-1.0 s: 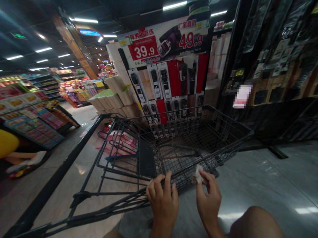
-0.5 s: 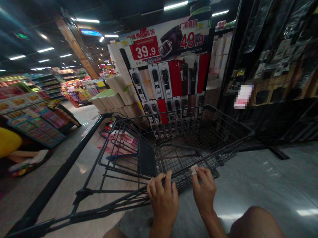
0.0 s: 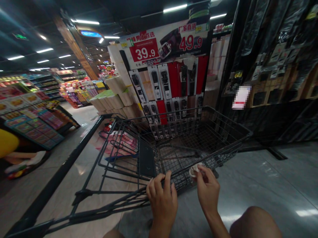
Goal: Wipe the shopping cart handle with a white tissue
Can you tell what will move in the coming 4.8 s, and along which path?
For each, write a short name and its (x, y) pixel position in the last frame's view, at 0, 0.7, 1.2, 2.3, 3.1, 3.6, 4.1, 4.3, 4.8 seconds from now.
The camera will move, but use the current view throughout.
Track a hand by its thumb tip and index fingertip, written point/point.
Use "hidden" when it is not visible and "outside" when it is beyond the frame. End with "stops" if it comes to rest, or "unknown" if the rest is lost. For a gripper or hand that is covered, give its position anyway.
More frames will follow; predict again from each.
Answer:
white tissue: (195, 170) (196, 171) (187, 175) (202, 169) (202, 173) (195, 170) (191, 174) (194, 177) (187, 178)
right hand: (199, 172)/(197, 168) (196, 178)/(193, 174) (186, 176)/(186, 175) (204, 170)/(205, 167) (200, 173)/(201, 174) (195, 171)/(194, 171) (190, 178)/(188, 176) (193, 181)/(193, 180) (187, 178)/(187, 177)

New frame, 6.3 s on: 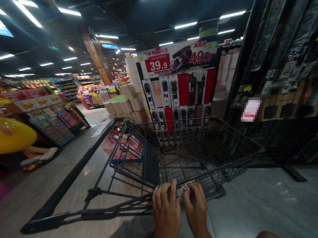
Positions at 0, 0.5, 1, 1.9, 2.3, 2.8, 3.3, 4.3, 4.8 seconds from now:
white tissue: (186, 188) (188, 190) (172, 195) (177, 199) (177, 197) (180, 193) (183, 195) (178, 196) (183, 197)
left hand: (177, 196)/(175, 181) (158, 206)/(162, 189) (149, 199)/(152, 189) (149, 197)/(152, 191) (150, 197)/(151, 191) (150, 197)/(152, 192) (150, 196)/(151, 191) (151, 196)/(151, 192) (154, 199)/(151, 190)
right hand: (188, 190)/(185, 188) (189, 196)/(188, 196) (174, 197)/(171, 196) (182, 196)/(185, 196) (175, 197)/(180, 191) (180, 198)/(179, 194) (182, 194)/(183, 193) (178, 201)/(176, 199) (180, 196)/(181, 196)

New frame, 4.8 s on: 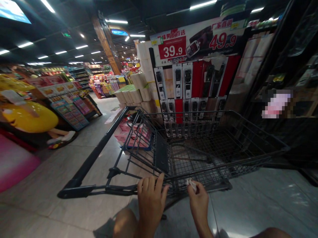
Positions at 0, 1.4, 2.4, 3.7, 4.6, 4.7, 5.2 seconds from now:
white tissue: (191, 184) (186, 186) (192, 186) (180, 187) (189, 188) stops
right hand: (189, 183)/(189, 183) (183, 186)/(183, 183) (191, 189)/(192, 186) (178, 189)/(176, 187) (190, 193)/(186, 188) (192, 195)/(189, 193) (191, 189)/(190, 187)

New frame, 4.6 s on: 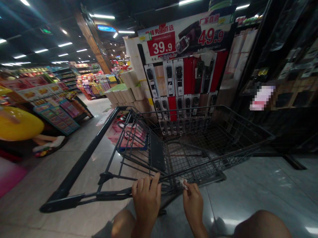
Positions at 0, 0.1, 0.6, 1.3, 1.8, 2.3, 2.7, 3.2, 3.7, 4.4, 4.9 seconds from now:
white tissue: (184, 184) (183, 183) (186, 184) (175, 183) (181, 185) (185, 187) (175, 185) (165, 188) (172, 186) (187, 185) (181, 183)
left hand: (158, 182)/(158, 174) (158, 181)/(158, 174) (158, 182)/(158, 174) (159, 182)/(159, 174) (158, 181)/(158, 174) (158, 181)/(158, 173) (159, 181)/(159, 174) (157, 183)/(159, 173) (158, 182)/(159, 173) (164, 182)/(163, 171) (172, 177)/(171, 168)
right hand: (186, 188)/(182, 184) (187, 189)/(184, 188) (186, 184)/(186, 182) (174, 184)/(172, 181) (181, 186)/(179, 181) (186, 193)/(183, 187) (175, 187)/(173, 183) (164, 185)/(162, 183) (172, 189)/(169, 184) (188, 191)/(184, 183) (184, 188)/(179, 180)

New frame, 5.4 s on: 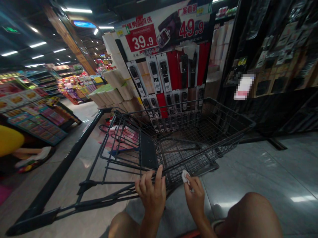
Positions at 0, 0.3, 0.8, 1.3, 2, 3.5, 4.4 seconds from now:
white tissue: (185, 177) (184, 172) (179, 174) (181, 174) (190, 173) (184, 170) (195, 172)
left hand: (161, 176)/(160, 167) (161, 176)/(160, 167) (160, 177)/(159, 169) (159, 176)/(159, 169) (164, 177)/(161, 168) (174, 170)/(169, 164) (171, 169)/(169, 164)
right hand: (187, 181)/(184, 175) (184, 174)/(182, 170) (178, 174)/(176, 171) (181, 176)/(178, 173) (192, 178)/(189, 173) (184, 171)/(180, 168) (197, 175)/(195, 170)

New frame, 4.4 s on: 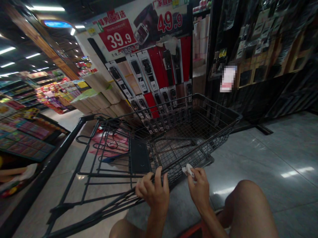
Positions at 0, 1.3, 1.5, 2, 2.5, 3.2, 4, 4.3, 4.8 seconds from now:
white tissue: (188, 171) (181, 167) (183, 167) (184, 165) (189, 163) (181, 164) (186, 165) (189, 166) (191, 160)
right hand: (190, 174)/(188, 169) (181, 166)/(176, 167) (183, 167)/(179, 165) (185, 166)/(181, 163) (190, 165)/(188, 161) (180, 164)/(178, 163) (187, 166)/(184, 162) (190, 168)/(187, 164) (190, 161)/(188, 158)

